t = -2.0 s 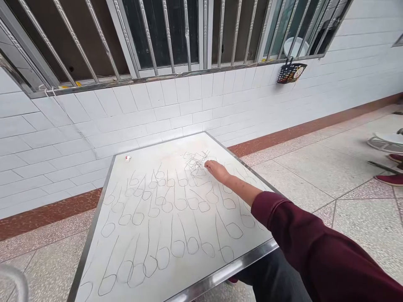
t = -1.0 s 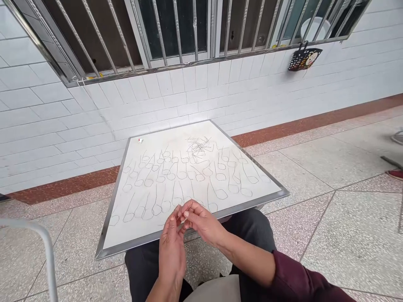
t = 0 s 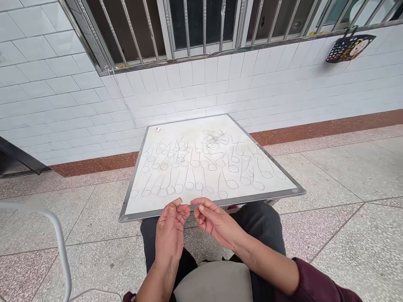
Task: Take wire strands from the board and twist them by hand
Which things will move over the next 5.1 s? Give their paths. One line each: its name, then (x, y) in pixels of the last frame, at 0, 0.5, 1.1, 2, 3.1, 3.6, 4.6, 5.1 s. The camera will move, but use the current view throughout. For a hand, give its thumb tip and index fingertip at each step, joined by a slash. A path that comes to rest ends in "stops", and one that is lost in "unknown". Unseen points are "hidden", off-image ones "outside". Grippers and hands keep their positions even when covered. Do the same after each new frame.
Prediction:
thin metal wire strand: (186, 208) (189, 209) (200, 203) (181, 204) (191, 223) (191, 222) (193, 225) (195, 226)
left hand: (174, 204)/(178, 202) (190, 218)/(192, 206) (196, 218)/(204, 215) (186, 208)/(187, 210) (195, 221)/(198, 235) (196, 223)/(200, 234) (198, 225)/(202, 243) (201, 229)/(204, 245)
right hand: (200, 206)/(193, 204) (204, 200)/(198, 198) (204, 196)/(197, 198) (201, 211)/(197, 211) (197, 223)/(191, 222) (201, 223)/(196, 218) (201, 227)/(202, 230) (201, 227)/(198, 230)

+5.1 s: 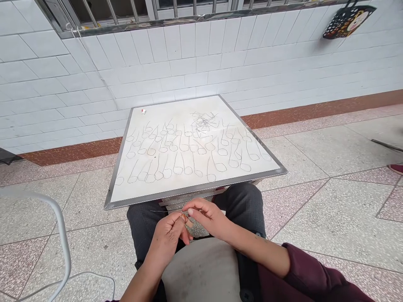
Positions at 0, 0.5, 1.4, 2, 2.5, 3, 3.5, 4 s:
thin metal wire strand: (181, 211) (183, 212) (188, 226) (171, 215) (167, 211) (173, 213) (174, 211) (176, 211)
left hand: (187, 214)/(190, 229) (186, 217)/(189, 232) (187, 221)/(192, 239) (169, 216)/(180, 222) (169, 213)/(178, 224) (174, 214)/(179, 225) (173, 213)/(181, 220) (176, 212)/(184, 217)
right hand: (187, 212)/(184, 214) (181, 207)/(182, 208) (190, 191)/(192, 191) (197, 192)/(193, 193) (182, 214)/(177, 210) (184, 211)/(179, 211) (185, 209)/(179, 208) (184, 209)/(182, 211)

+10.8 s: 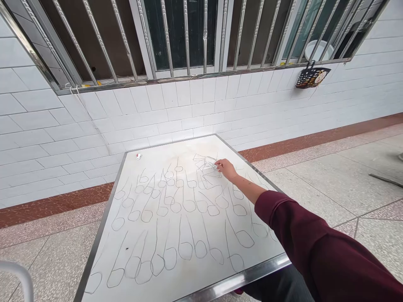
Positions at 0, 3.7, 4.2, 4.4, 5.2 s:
thin metal wire strand: hidden (234, 152) (209, 207) (195, 276) outside
right hand: (218, 165)/(215, 165) (234, 148)/(234, 149) (215, 205)/(215, 205) (197, 277)/(198, 273) outside

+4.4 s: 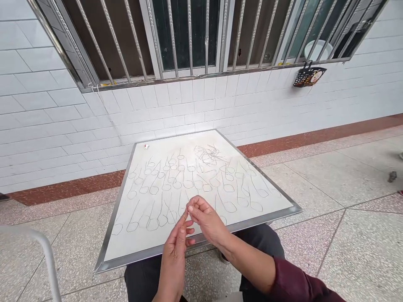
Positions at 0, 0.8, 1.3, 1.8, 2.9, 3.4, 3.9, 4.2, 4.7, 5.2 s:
thin metal wire strand: (188, 210) (186, 258) (181, 263) (191, 253) (182, 265) (180, 261) (179, 256) (183, 252) (198, 263) (207, 270)
left hand: (182, 225)/(186, 215) (170, 256)/(169, 234) (176, 260)/(177, 239) (179, 263)/(191, 263) (180, 266)/(181, 259) (181, 270)/(182, 260) (181, 260)/(180, 255) (185, 259)/(183, 258) (202, 273)/(207, 286) (211, 281)/(217, 291)
right hand: (189, 207)/(190, 208) (197, 259)/(191, 259) (203, 251)/(194, 252) (206, 231)/(196, 231) (201, 278)/(194, 274) (206, 258)/(200, 262) (211, 259)/(205, 260) (213, 254)/(205, 246) (226, 260)/(223, 258) (226, 264)/(221, 263)

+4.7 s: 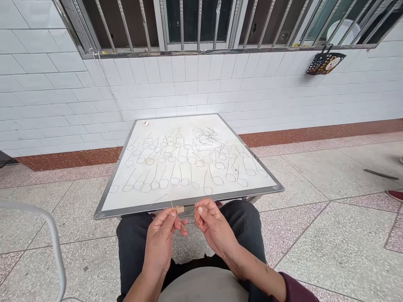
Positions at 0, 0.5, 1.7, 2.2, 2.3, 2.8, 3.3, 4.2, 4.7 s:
thin metal wire strand: (176, 206) (183, 212) (184, 218) (171, 211) (171, 212) (171, 212) (173, 218) (192, 229) (192, 227)
left hand: (177, 212)/(180, 222) (184, 217)/(188, 226) (187, 220)/(193, 232) (180, 215)/(184, 231) (180, 215)/(184, 231) (179, 216)/(177, 230) (181, 223)/(187, 234) (196, 235)/(194, 255) (196, 235)/(196, 250)
right hand: (199, 206)/(199, 207) (199, 210)/(196, 210) (191, 227)/(183, 227) (190, 220)/(191, 222) (190, 219)/(190, 223) (193, 217)/(195, 211) (194, 220)/(198, 220) (192, 221)/(184, 224) (194, 224)/(187, 223)

